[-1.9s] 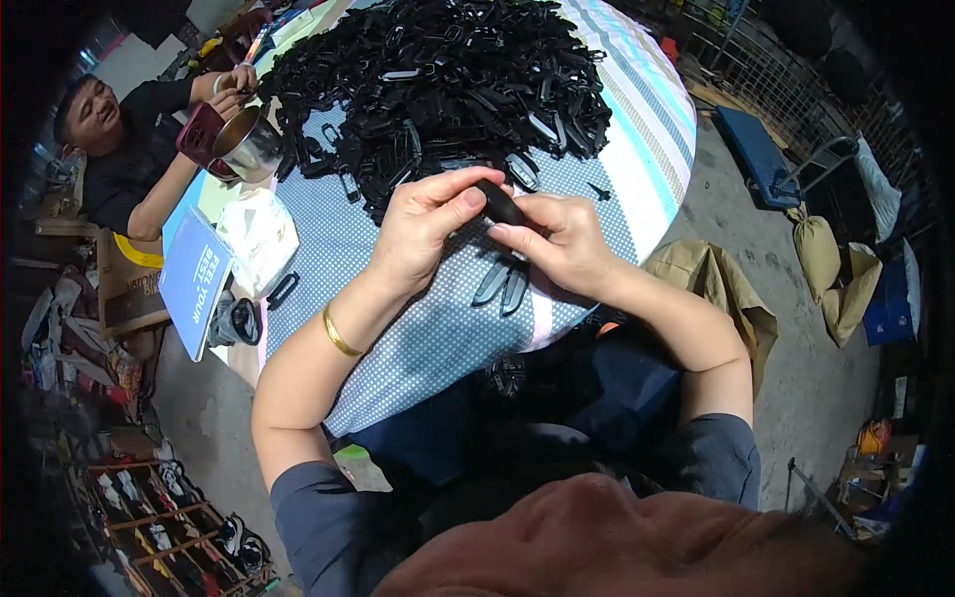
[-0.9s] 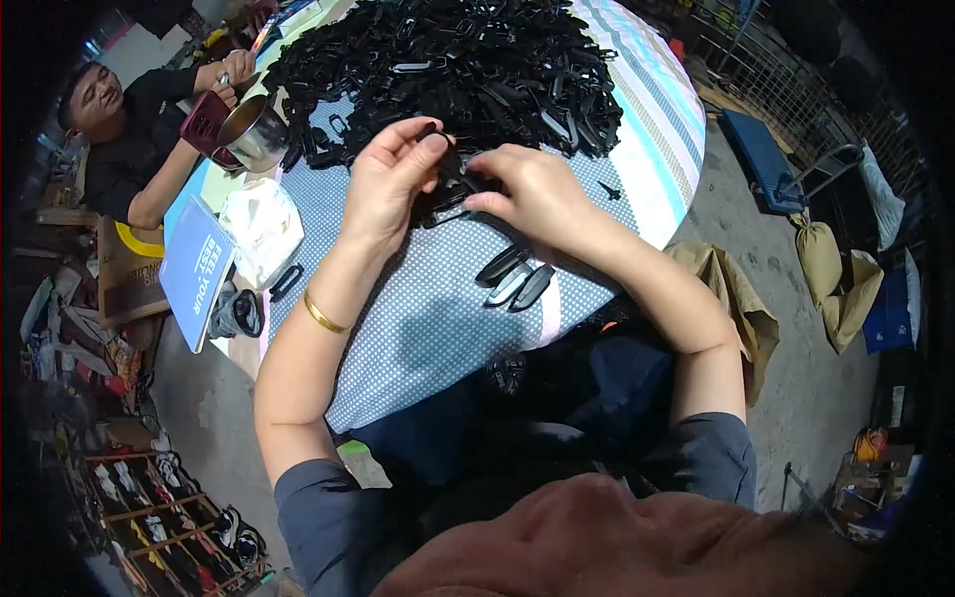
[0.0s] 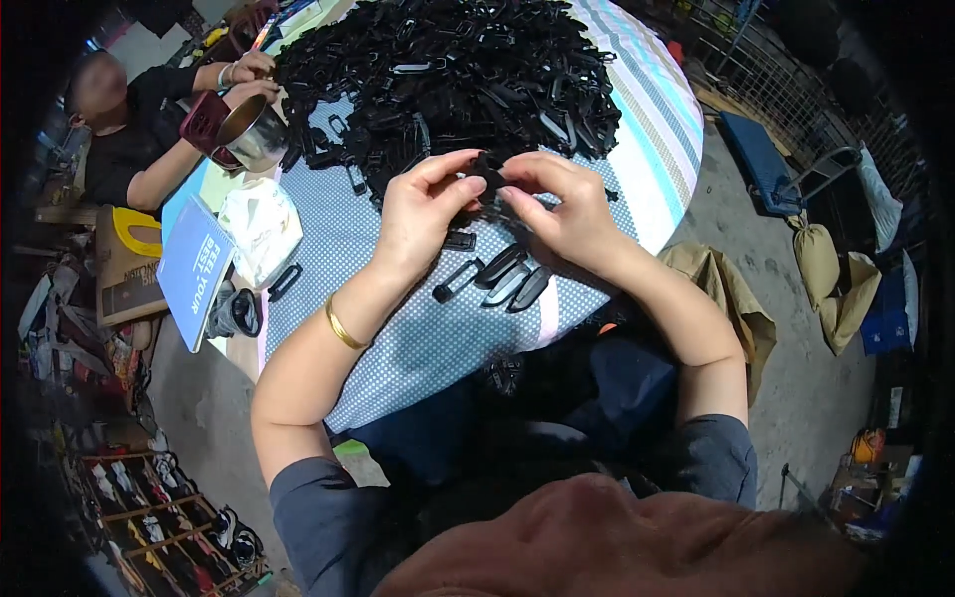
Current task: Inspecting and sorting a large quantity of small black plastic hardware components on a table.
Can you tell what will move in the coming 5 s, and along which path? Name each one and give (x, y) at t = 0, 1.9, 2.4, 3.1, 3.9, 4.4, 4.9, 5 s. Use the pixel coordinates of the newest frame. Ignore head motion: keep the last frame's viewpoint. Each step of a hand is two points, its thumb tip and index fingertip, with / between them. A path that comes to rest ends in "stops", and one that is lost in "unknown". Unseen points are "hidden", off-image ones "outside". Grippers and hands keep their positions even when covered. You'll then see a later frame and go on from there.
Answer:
black plastic clip: (485, 179) (526, 272) stops
black plastic loop frame: (458, 281) (498, 216) (532, 229) (517, 195) hidden hidden hidden hidden
black plastic clip: hidden hidden (478, 190) (500, 190) (499, 193) (482, 273) stops
left hand: (477, 185)/(478, 156) (513, 238)/(499, 194) (496, 209)/(484, 177) (492, 207)/(496, 181) (482, 190)/(497, 174) (471, 208)/(461, 201) (483, 191)/(482, 171) (485, 189)/(485, 163)
right hand: (507, 198)/(505, 168) (505, 217)/(508, 192) (545, 242)/(535, 214) (512, 218)/(511, 182) (500, 229)/(502, 198) (492, 209)/(490, 197) (552, 216)/(538, 191) (562, 218)/(547, 197)

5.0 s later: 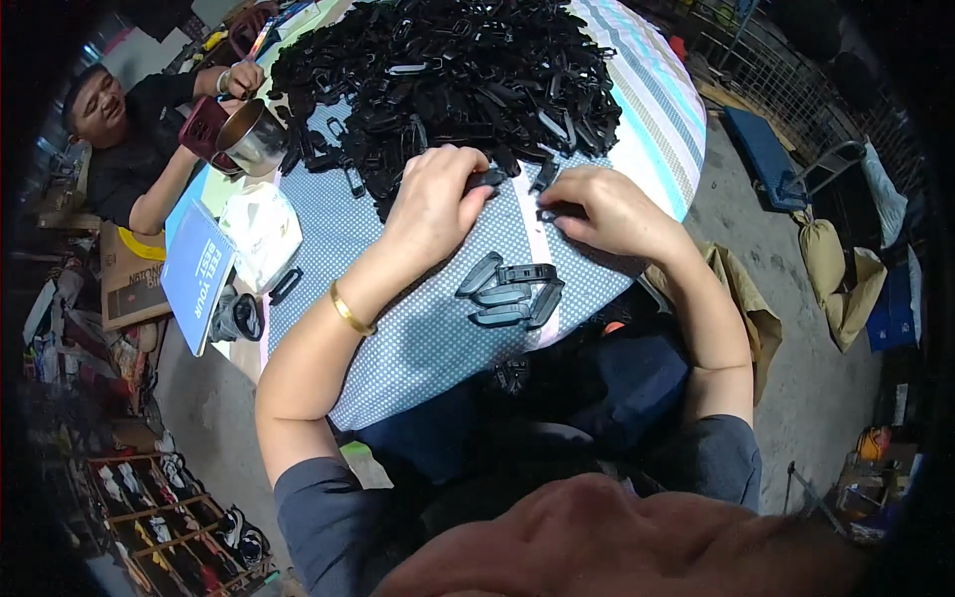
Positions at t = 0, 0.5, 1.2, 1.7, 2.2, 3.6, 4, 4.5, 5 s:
black plastic clip: (486, 178) (495, 184) (501, 182) (501, 195) (481, 266) stops
black plastic loop frame: (549, 212) (522, 185) hidden hidden hidden hidden hidden hidden hidden
black plastic loop frame: hidden hidden hidden hidden (543, 183) (524, 162) (552, 156) (518, 174) hidden
left hand: (484, 190)/(483, 164) (496, 200)/(498, 169) (491, 189)/(493, 161) (483, 189)/(500, 167) (505, 246)/(508, 231) (494, 193)/(504, 170) (496, 198)/(502, 171) (484, 188)/(488, 160) (484, 179)/(489, 152)
right hand: (562, 218)/(546, 197) (516, 202)/(509, 167) (503, 204)/(509, 171) (500, 220)/(505, 195) (556, 200)/(541, 175) (522, 187)/(529, 159) (516, 176)/(523, 144) (508, 188)/(507, 161) (500, 198)/(505, 168)

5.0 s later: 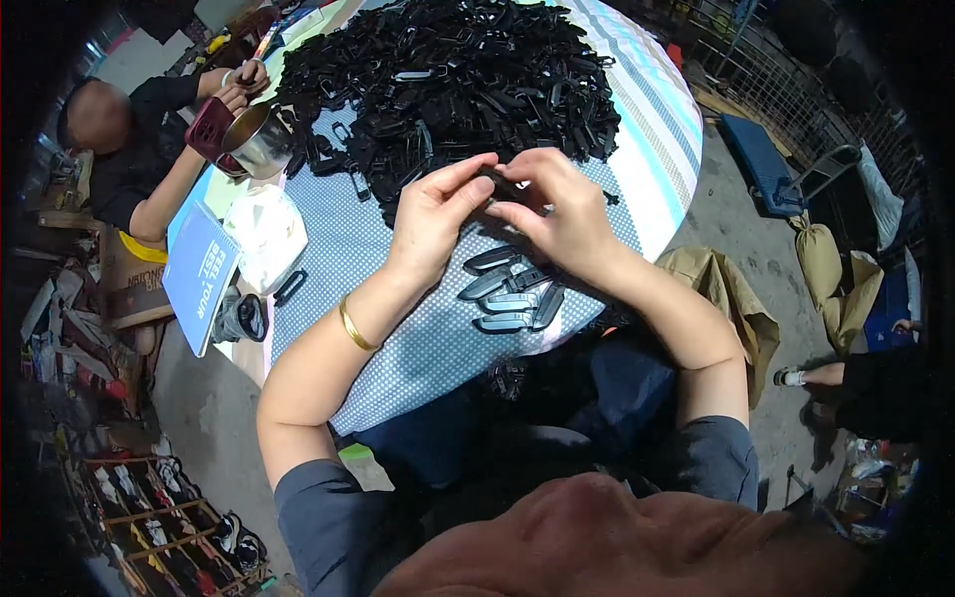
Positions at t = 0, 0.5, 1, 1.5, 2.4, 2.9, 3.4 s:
black plastic clip: (500, 182) (500, 195) (495, 258) stops
black plastic clip: hidden hidden hidden (489, 192) (494, 185) (499, 200) (525, 247)
left hand: (486, 184)/(491, 158) (490, 193)/(500, 168) (509, 217)/(508, 213) (489, 189)/(500, 191) (488, 193)/(491, 167) (483, 193)/(498, 176) (493, 196)/(488, 175)
right hand: (501, 203)/(506, 173) (515, 216)/(515, 189) (552, 187)/(562, 170) (551, 140)/(564, 133) (503, 209)/(505, 180) (500, 230)/(511, 211) (552, 166)/(559, 152)

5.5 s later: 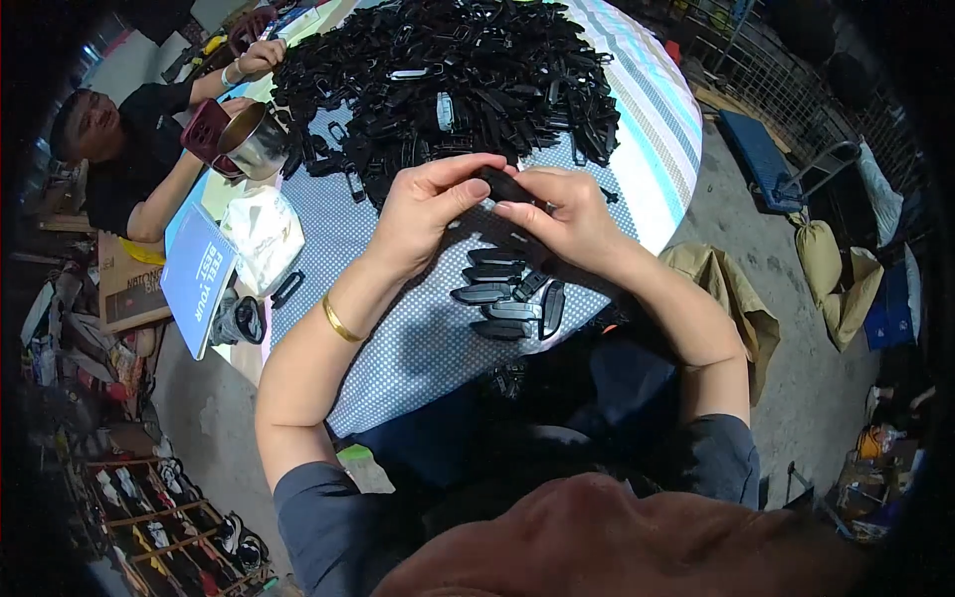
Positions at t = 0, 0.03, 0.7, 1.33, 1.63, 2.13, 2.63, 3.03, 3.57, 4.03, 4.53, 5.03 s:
black plastic clip: (504, 185) (506, 185) (500, 235) (535, 237) stops
black plastic clip: hidden hidden (440, 186) (479, 187) (484, 199) (492, 181) (496, 176) (499, 189) (491, 242) stops
black plastic loop frame: hidden hidden hidden (595, 140) (579, 145) (510, 183) hidden hidden hidden hidden hidden hidden
black plastic loop frame: hidden hidden hidden hidden hidden (576, 148) (576, 148) (576, 148) (579, 152) (541, 168) (518, 180) hidden
left hand: (482, 186)/(498, 160) (482, 186)/(498, 160) (438, 195)/(428, 171) (474, 203)/(474, 177) (501, 229)/(501, 194) (487, 196)/(487, 171) (481, 181)/(488, 155) (483, 187)/(497, 167) (494, 211)/(498, 181) (496, 200)/(497, 174) (492, 196)/(490, 166) (478, 177)/(494, 155)
right hand: (499, 213)/(504, 190) (498, 212)/(503, 190) (510, 255)/(507, 232) (593, 145)/(600, 134) (585, 152)/(568, 115) (510, 181)/(502, 179) (497, 192)/(511, 178) (497, 214)/(505, 190) (572, 156)/(585, 151) (546, 166)/(534, 149) (513, 177)/(503, 180) (497, 207)/(500, 186)

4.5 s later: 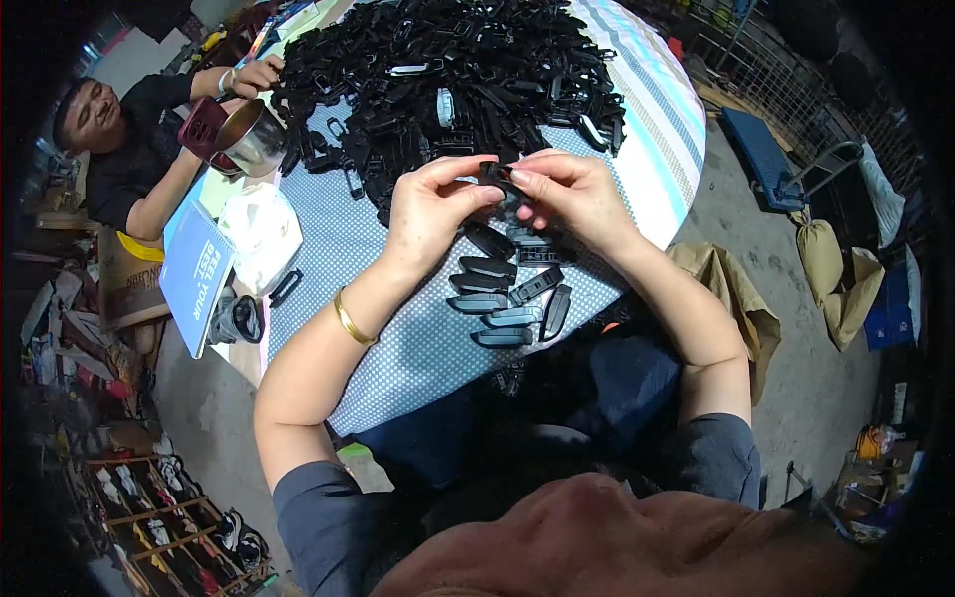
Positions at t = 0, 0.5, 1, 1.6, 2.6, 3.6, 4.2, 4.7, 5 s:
black plastic clip: (495, 175) (497, 181) (473, 184) (503, 233) (503, 233) hidden hidden hidden hidden
black plastic clip: hidden hidden hidden hidden (511, 163) (557, 238) stops
black plastic clip: hidden hidden hidden hidden hidden hidden (498, 147) (501, 177) (512, 184)
left hand: (492, 194)/(490, 164) (478, 175)/(493, 153) (490, 199)/(490, 163) (504, 175)/(509, 159) (499, 168)/(504, 147) (527, 204)/(526, 192) (502, 154)/(494, 137) (506, 185)/(504, 163) (511, 203)/(510, 167)
right hand: (513, 175)/(502, 177) (496, 205)/(499, 184) (556, 151)/(562, 125) (577, 151)/(585, 142) (517, 181)/(522, 159) (598, 142)/(602, 117) (607, 158)/(601, 134) (583, 155)/(582, 130) (552, 162)/(553, 150)

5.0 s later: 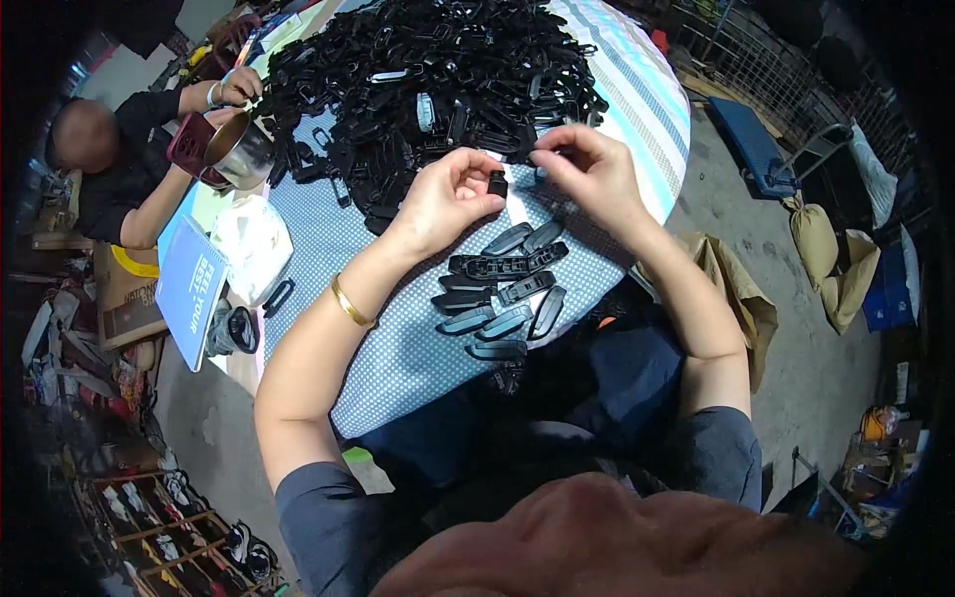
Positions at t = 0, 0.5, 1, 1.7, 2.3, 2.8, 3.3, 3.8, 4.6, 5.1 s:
black plastic clip: (497, 184) (496, 161) (498, 164) (476, 212) (478, 239) stops
black plastic loop frame: (555, 155) (519, 160) hidden hidden hidden hidden hidden hidden hidden hidden
black plastic clip: hidden hidden hidden hidden hidden (466, 163) (463, 183) (481, 156) (493, 160) (490, 170)
black plastic loop frame: hidden hidden hidden hidden (549, 173) (518, 164) (488, 187) (504, 160) hidden hidden
left hand: (498, 203)/(495, 167) (487, 172)/(484, 146) (487, 166)/(489, 142) (493, 188)/(494, 167) (506, 161)/(516, 142) (461, 148)/(477, 132) (457, 143)/(472, 158) (474, 169)/(482, 138) (476, 165)/(480, 141) (470, 166)/(484, 148)
right hand: (537, 159)/(537, 148) (517, 177)/(512, 138) (502, 192)/(506, 158) (550, 183)/(532, 155) (560, 181)/(559, 168) (531, 167)/(517, 146) (502, 190)/(484, 171) (514, 164)/(502, 156) (497, 178)/(497, 154) (493, 200)/(493, 176)

